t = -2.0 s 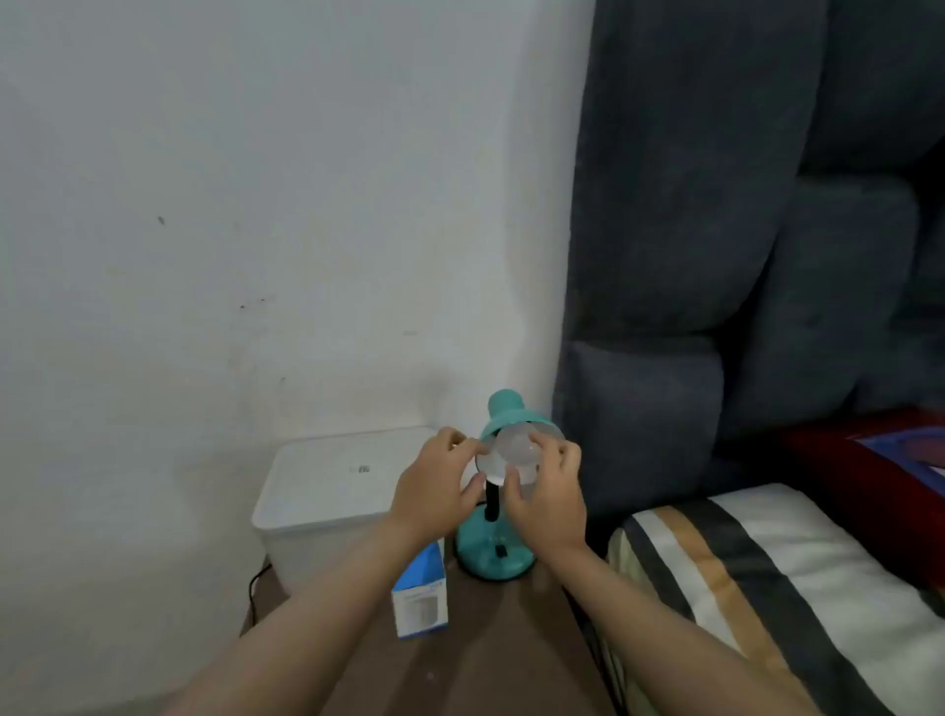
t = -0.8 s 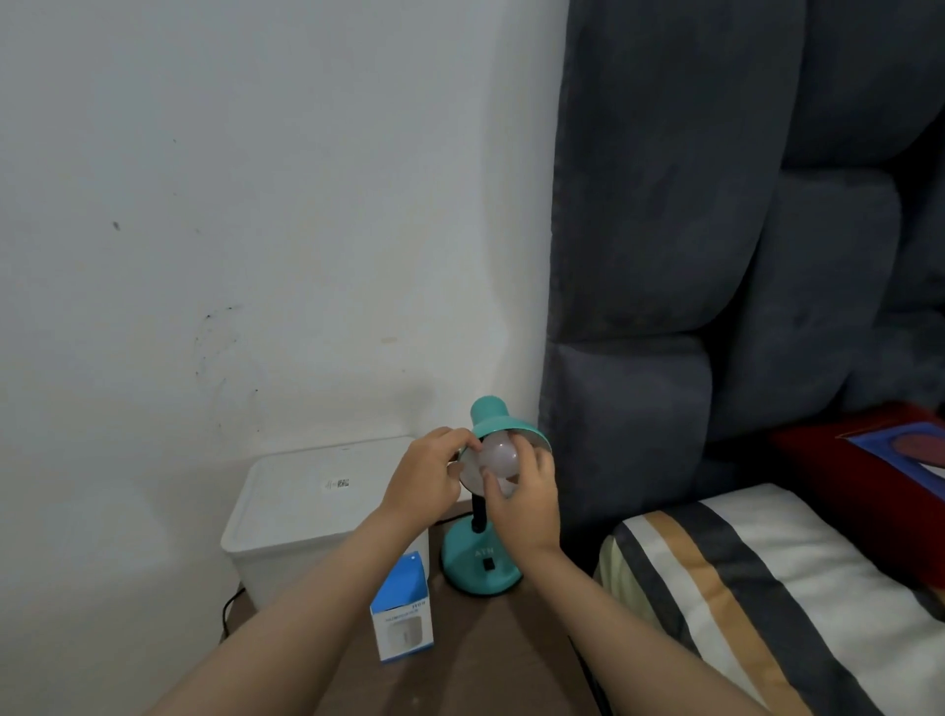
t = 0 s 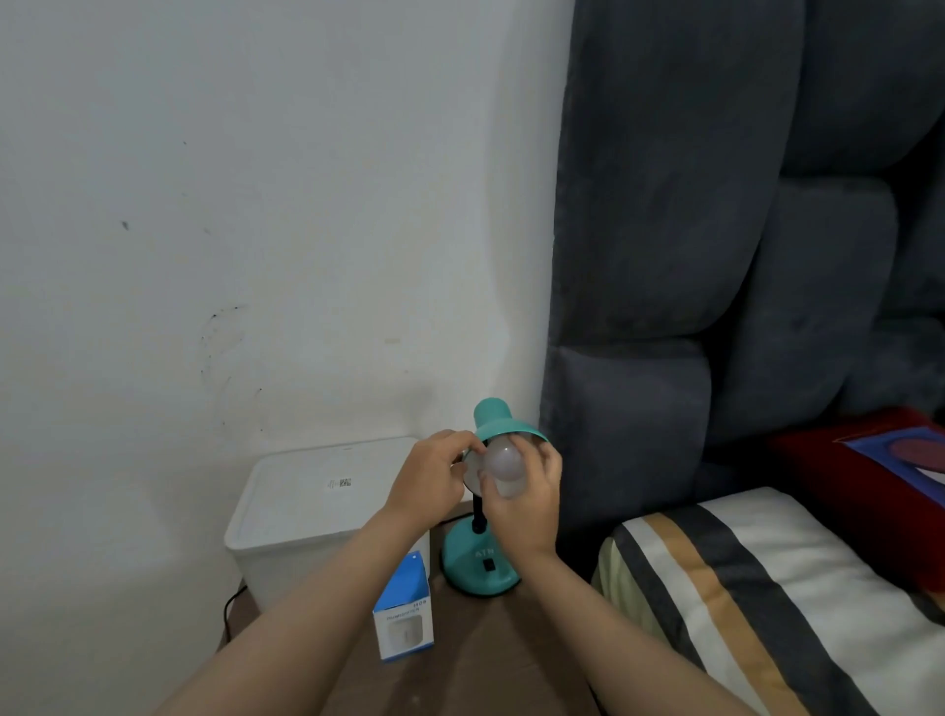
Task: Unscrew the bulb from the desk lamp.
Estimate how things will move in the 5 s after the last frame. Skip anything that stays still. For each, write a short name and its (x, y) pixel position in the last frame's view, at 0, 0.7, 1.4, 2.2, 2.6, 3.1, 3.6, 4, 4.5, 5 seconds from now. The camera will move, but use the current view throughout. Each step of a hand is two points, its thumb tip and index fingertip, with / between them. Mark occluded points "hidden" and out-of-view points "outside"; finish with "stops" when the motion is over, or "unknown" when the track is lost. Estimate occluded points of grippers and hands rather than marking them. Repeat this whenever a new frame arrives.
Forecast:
white light bulb: (505, 461) (503, 456) (503, 460) (506, 460) (506, 461) (506, 463) (504, 462) (502, 461) (512, 460) (517, 524)
left hand: (454, 468)/(482, 452) (457, 462)/(482, 445) (459, 463)/(481, 449) (462, 463)/(484, 451) (461, 462)/(482, 451) (461, 463)/(483, 453) (458, 464)/(481, 453) (457, 462)/(479, 453) (457, 461)/(479, 451) (441, 516)/(443, 487)
right hand: (485, 473)/(507, 438) (495, 474)/(511, 434) (499, 480)/(501, 440) (495, 477)/(511, 438) (502, 483)/(498, 441) (501, 486)/(498, 444) (499, 484)/(500, 443) (493, 474)/(509, 437) (509, 497)/(486, 461) (500, 553)/(527, 511)

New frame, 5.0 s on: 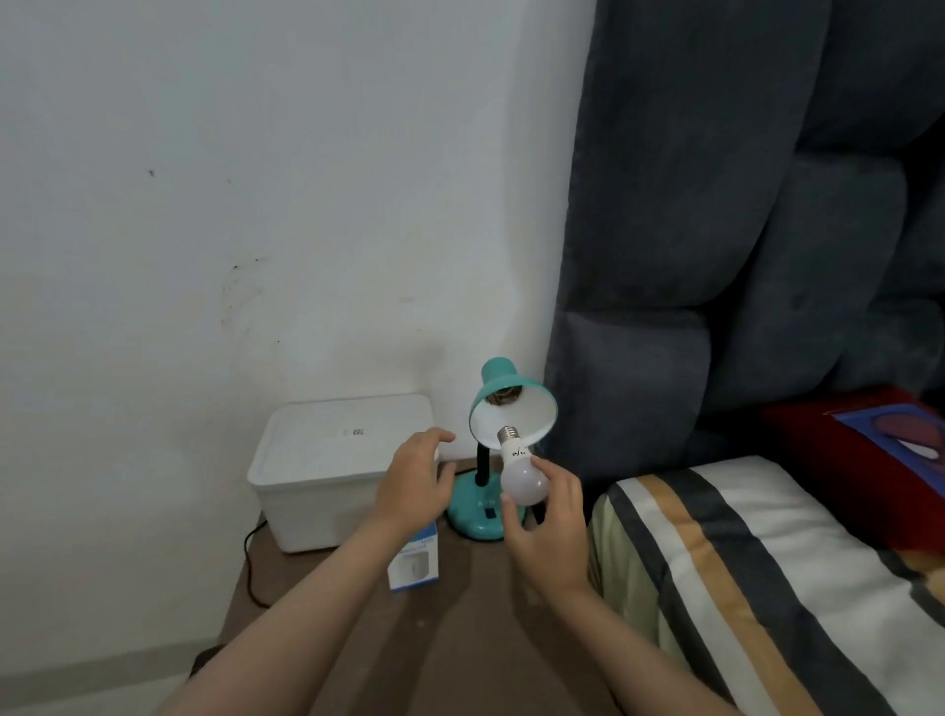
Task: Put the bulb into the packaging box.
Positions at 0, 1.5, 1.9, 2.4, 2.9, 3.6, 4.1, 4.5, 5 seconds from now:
white light bulb: (521, 472) hidden hidden hidden hidden (447, 579) stops
white light bulb: hidden hidden hidden hidden (395, 532) (394, 533) (403, 510) (429, 540) (439, 544)
blue and white bulb packaging box: (415, 558) (405, 542) (404, 543) (403, 543) (396, 548) stops
left hand: (451, 463)/(453, 438) (397, 545)/(391, 524) (395, 547)/(389, 519) (395, 546)/(382, 522) (393, 552)/(375, 496) (391, 563)/(373, 492) (392, 561)/(369, 492) (393, 562)/(385, 514) (384, 562)/(382, 533)
right hand: (504, 498)/(531, 461) (424, 543)/(428, 513) (425, 550)/(429, 515) (422, 546)/(425, 518) (420, 550)/(416, 510) (381, 549)/(410, 538) (387, 520)/(414, 494) (412, 493)/(424, 513) (409, 541)/(412, 529)

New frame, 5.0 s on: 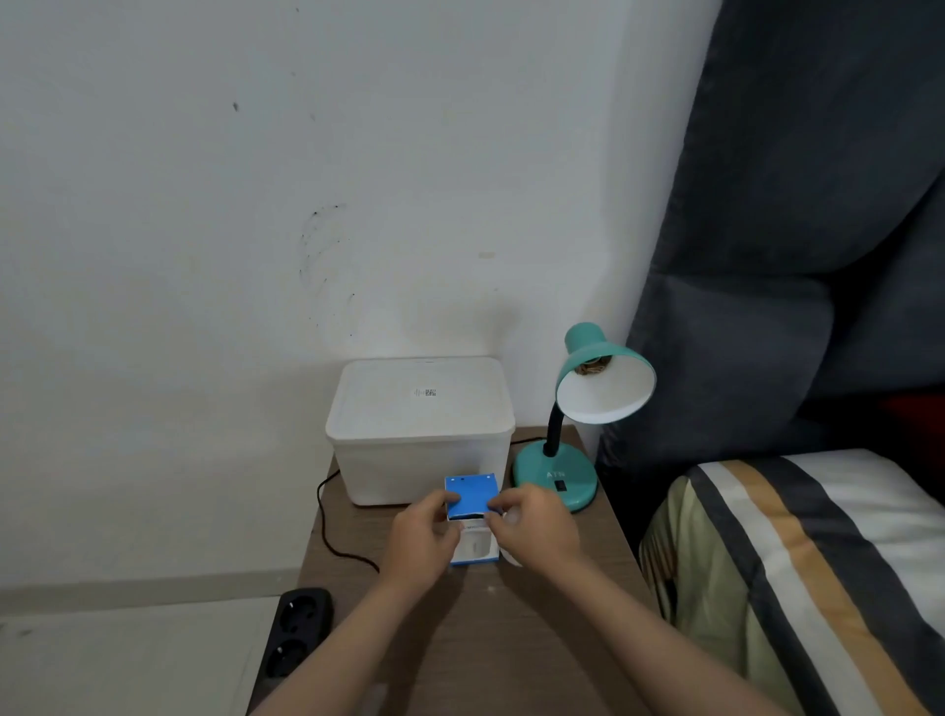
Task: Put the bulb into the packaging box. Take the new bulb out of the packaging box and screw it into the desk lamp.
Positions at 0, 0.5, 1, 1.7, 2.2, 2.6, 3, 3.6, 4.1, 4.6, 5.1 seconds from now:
white light bulb: (522, 513) (531, 518) (638, 464) (613, 390) (606, 389) (606, 389) (608, 387) (610, 390) stops
blue and white bulb packaging box: (472, 517) (476, 518) (511, 547) (514, 522) stops
left hand: (461, 524)/(458, 495) (469, 526)/(456, 497) (535, 477)/(524, 444) (572, 394)/(591, 365) (559, 391)/(591, 372) (558, 392)/(589, 378) (559, 391)/(586, 380) (558, 392)/(583, 383) (557, 394)/(582, 385) stops
right hand: (487, 507)/(488, 494) (507, 504)/(513, 479) (620, 465)/(637, 433) (592, 404)/(617, 368) (591, 395)/(621, 367) (583, 407)/(624, 376) (589, 389)/(623, 372) (597, 397)/(617, 376) (592, 402)/(626, 388) (598, 388)/(632, 385) (604, 388)/(632, 393)

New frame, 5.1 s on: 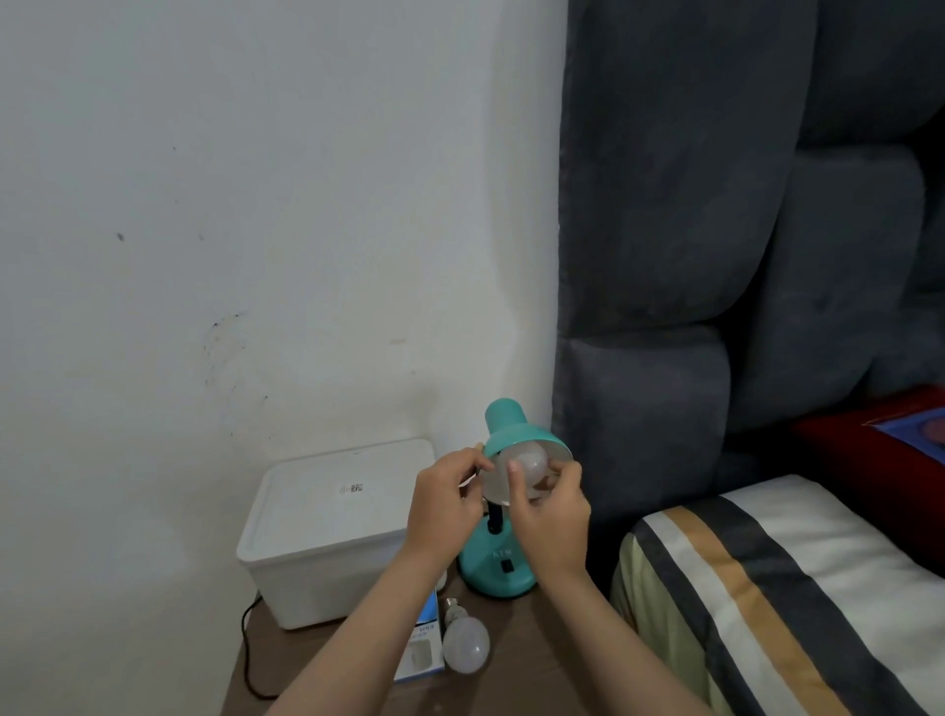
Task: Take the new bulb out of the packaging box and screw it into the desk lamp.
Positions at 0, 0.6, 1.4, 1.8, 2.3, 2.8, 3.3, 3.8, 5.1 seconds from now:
right hand: (514, 464)/(545, 463) (516, 469)/(538, 446) (512, 472)/(546, 461) (502, 483)/(534, 453) (499, 477)/(534, 451) (510, 497)/(535, 452) (513, 490)/(522, 446) (511, 489)/(525, 445) (505, 483)/(526, 446)

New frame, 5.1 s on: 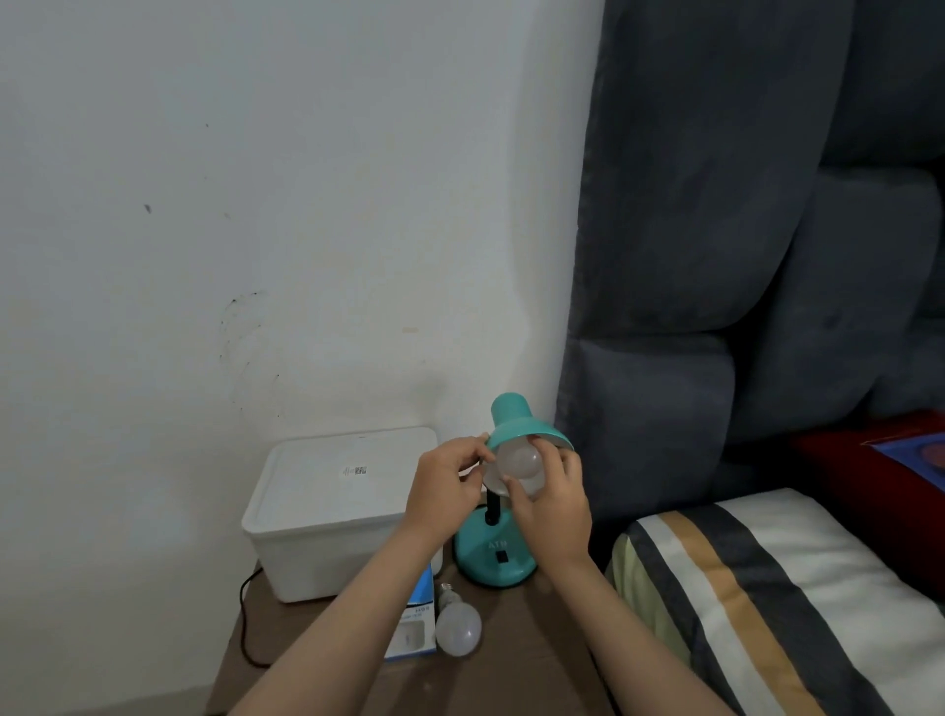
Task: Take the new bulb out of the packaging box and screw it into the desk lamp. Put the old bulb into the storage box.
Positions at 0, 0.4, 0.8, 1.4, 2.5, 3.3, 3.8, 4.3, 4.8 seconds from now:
white light bulb: (458, 624) (458, 624) (458, 624) (458, 624) (458, 624) (458, 624) (455, 630) (471, 586) (388, 467)
white storage box lid: (344, 477) (344, 477) (344, 477) (347, 477) outside outside outside stops
left hand: (481, 466)/(495, 460) (468, 495)/(466, 467) (332, 521)/(310, 489) (312, 525)/(274, 489) outside outside (329, 585)/(277, 537) (327, 516)/(249, 498) (332, 517)/(255, 491)
right hand: (509, 476)/(532, 441) (513, 501)/(517, 467) (404, 515)/(420, 473) (364, 521)/(420, 461) outside outside (455, 667)/(450, 604) (460, 616)/(472, 575) (382, 485)/(393, 449)

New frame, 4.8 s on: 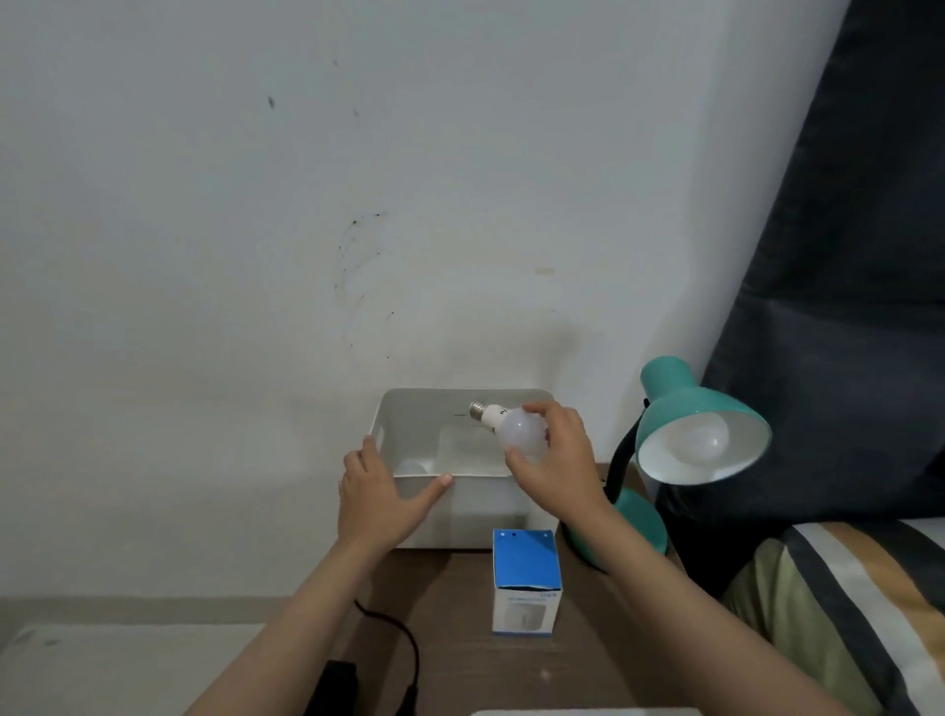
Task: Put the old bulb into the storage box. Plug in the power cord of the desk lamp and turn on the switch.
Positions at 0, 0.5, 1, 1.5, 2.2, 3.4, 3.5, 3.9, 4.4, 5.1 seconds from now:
white light bulb: (514, 428) (491, 423) (492, 432) (492, 432) (492, 432) hidden hidden hidden hidden hidden
white storage box lid: (586, 712) (586, 712) (586, 712) outside outside (469, 429) (468, 428) (469, 428) (469, 428) (469, 436)
left hand: (450, 475)/(367, 435) (449, 476)/(371, 431) (447, 474)/(355, 432) outside outside (418, 452)/(396, 462) (419, 450)/(397, 460) (421, 446)/(390, 431) stops
right hand: (508, 449)/(522, 409) (496, 429)/(504, 402) (500, 448)/(506, 411) outside outside (511, 452)/(533, 441) (511, 452)/(533, 437) (507, 449)/(533, 430) (510, 446)/(535, 428) (517, 452)/(535, 438)

